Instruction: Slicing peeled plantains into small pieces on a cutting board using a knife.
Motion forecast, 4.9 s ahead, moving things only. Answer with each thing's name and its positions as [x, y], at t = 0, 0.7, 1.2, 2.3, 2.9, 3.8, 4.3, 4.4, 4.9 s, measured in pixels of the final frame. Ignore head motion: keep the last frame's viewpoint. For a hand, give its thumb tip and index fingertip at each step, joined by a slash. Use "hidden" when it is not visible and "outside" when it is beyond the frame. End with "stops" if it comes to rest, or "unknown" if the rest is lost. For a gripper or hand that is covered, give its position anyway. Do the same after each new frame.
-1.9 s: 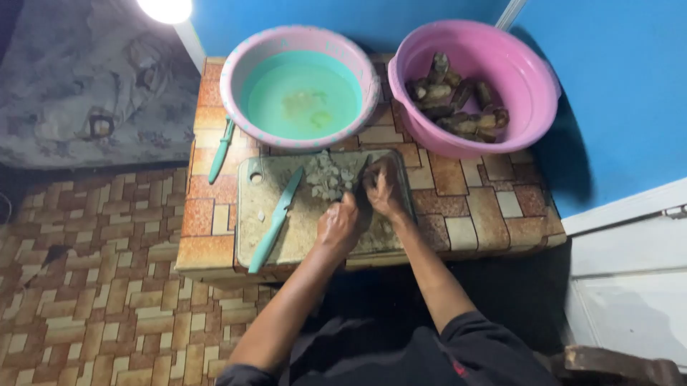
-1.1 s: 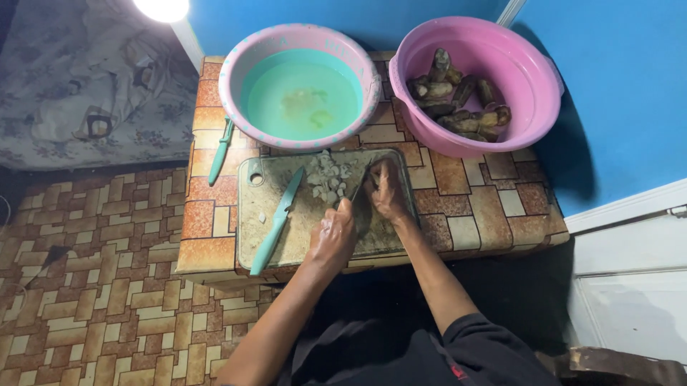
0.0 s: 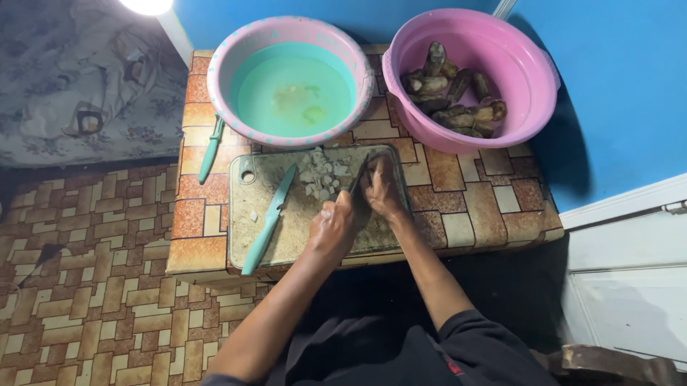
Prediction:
large dark-bladed knife: [355, 181] [353, 182] [337, 198] [346, 183] [357, 190] [360, 183] [350, 196] [354, 200] [357, 185]
left hand: [344, 220]/[343, 210] [342, 230]/[340, 199] [329, 242]/[329, 230] [339, 228]/[335, 213] [345, 233]/[342, 219] [357, 213]/[353, 206] [338, 238]/[337, 222] [339, 243]/[340, 228] [346, 220]/[347, 214]
right hand: [365, 171]/[370, 165] [372, 177]/[372, 174] [365, 180]/[369, 174] [363, 180]/[368, 175] [366, 187]/[373, 168] [366, 177]/[370, 172] [366, 179]/[372, 168] [371, 190]/[378, 162] [366, 179]/[370, 172]

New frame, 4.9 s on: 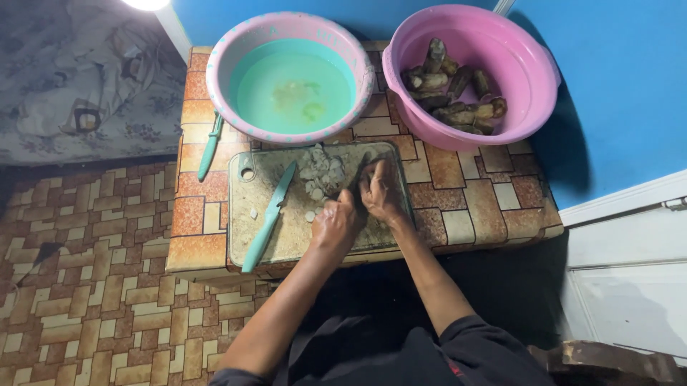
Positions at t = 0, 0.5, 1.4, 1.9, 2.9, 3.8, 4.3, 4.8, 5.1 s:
large dark-bladed knife: [355, 180] [351, 193] [357, 178] [356, 180] [352, 200] [340, 184] [356, 196] [361, 183] [360, 175]
left hand: [345, 215]/[346, 209] [329, 231]/[333, 223] [347, 206]/[345, 203] [342, 215]/[342, 207] [335, 243]/[336, 231] [327, 234]/[325, 210] [336, 239]/[335, 221] [342, 217]/[345, 211] [351, 215]/[347, 204]
right hand: [365, 174]/[368, 168] [369, 191]/[377, 165] [367, 179]/[371, 175] [369, 178]/[372, 173] [368, 186]/[375, 163] [371, 176]/[369, 171] [380, 173]/[374, 168] [370, 181]/[373, 175] [371, 182]/[375, 175]

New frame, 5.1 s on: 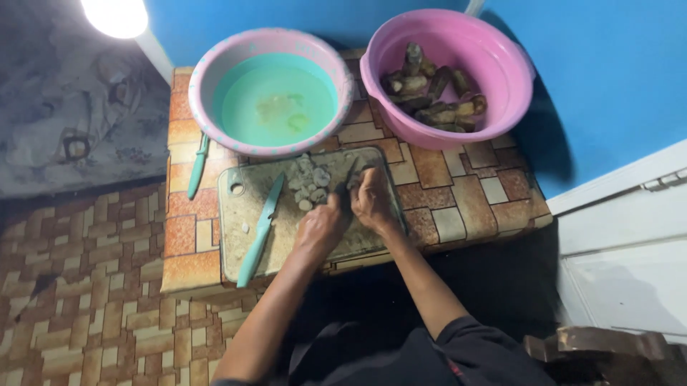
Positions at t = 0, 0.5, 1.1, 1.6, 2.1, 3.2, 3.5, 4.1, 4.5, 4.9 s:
large dark-bladed knife: [346, 181] [341, 200] [343, 197] [349, 186] [342, 200] [340, 201] [344, 206] [350, 188] [342, 187] [341, 196]
left hand: [340, 221]/[336, 210] [322, 246]/[327, 230] [325, 238]/[327, 228] [340, 220]/[339, 212] [327, 243]/[327, 227] [329, 247]/[329, 230] [332, 248]/[329, 228] [342, 229]/[337, 217] [334, 229]/[329, 206] [336, 242]/[333, 227]

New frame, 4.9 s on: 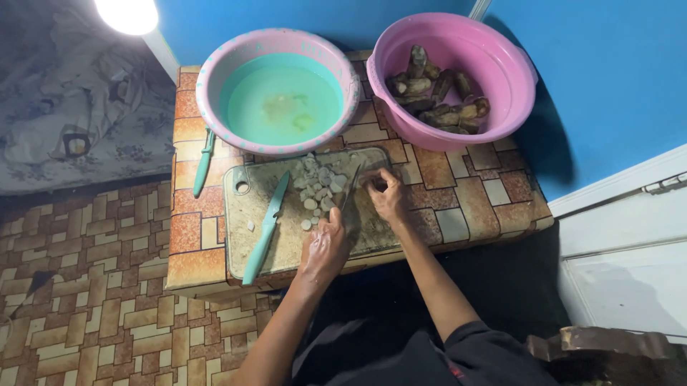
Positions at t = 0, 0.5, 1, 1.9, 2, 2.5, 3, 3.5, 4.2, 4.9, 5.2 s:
left hand: [341, 238]/[339, 223] [343, 239]/[343, 232] [345, 222]/[342, 209] [333, 236]/[335, 228] [335, 230]/[336, 217] [332, 245]/[335, 231] [339, 227]/[341, 216] [339, 246]/[336, 226] [345, 231]/[340, 213] [342, 232]/[343, 218] [349, 223]/[345, 208]

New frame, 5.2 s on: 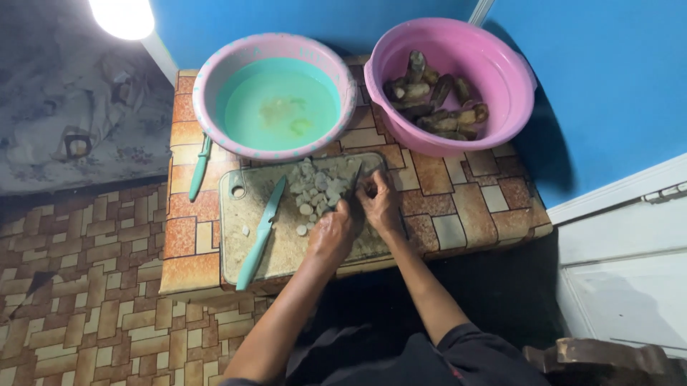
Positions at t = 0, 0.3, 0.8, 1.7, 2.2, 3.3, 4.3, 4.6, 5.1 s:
large dark-bladed knife: [352, 188] [346, 192] [351, 194] [351, 197] [350, 186] [351, 197] [334, 190] [318, 209] [290, 233]
peeled plantain piece: [366, 184] [368, 181] [366, 180] [367, 180] [366, 180] [367, 179] [354, 165] [334, 172] [343, 165]
left hand: [343, 226]/[341, 211] [336, 239]/[333, 221] [333, 238]/[336, 231] [334, 243]/[335, 233] [335, 221]/[334, 211] [339, 240]/[338, 226] [313, 242]/[319, 200] [295, 249]/[300, 213] [284, 275]/[286, 249]
right hand: [359, 183]/[367, 180] [357, 184]/[363, 179] [358, 182]/[365, 178] [361, 182]/[365, 179] [359, 176]/[366, 175] [361, 180]/[367, 178] [363, 192]/[349, 178] [338, 199]/[317, 195] [362, 174]/[363, 177]

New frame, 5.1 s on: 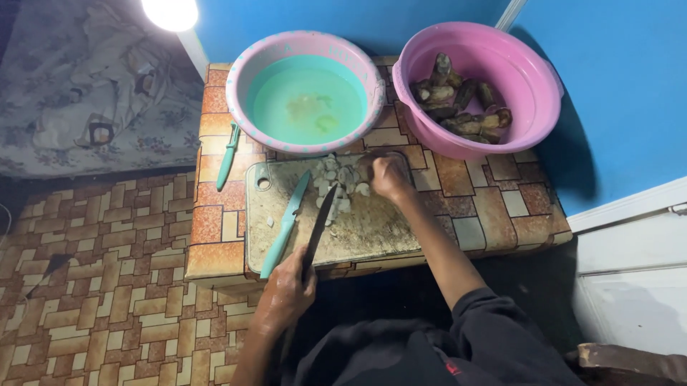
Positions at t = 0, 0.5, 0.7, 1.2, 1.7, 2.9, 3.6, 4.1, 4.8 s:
large dark-bladed knife: [318, 231] [299, 240] [295, 241] [340, 213] [339, 213] [365, 187] [362, 199] [366, 189] [363, 202]
peeled plantain piece: [365, 168] [356, 169] [355, 173] [375, 182] [372, 185] [377, 185] stops
left hand: [311, 272]/[313, 246] [300, 281]/[303, 261] [297, 280]/[295, 259] [334, 259]/[332, 250] [334, 258]/[331, 250] [358, 222]/[353, 208] [354, 242]/[352, 231] [356, 230]/[354, 220] [353, 243]/[353, 231]
right hand: [383, 178]/[384, 181] [371, 175]/[372, 182] [368, 181]/[363, 174] [373, 185]/[374, 174] [372, 185]/[371, 177] [372, 185]/[376, 183] stops

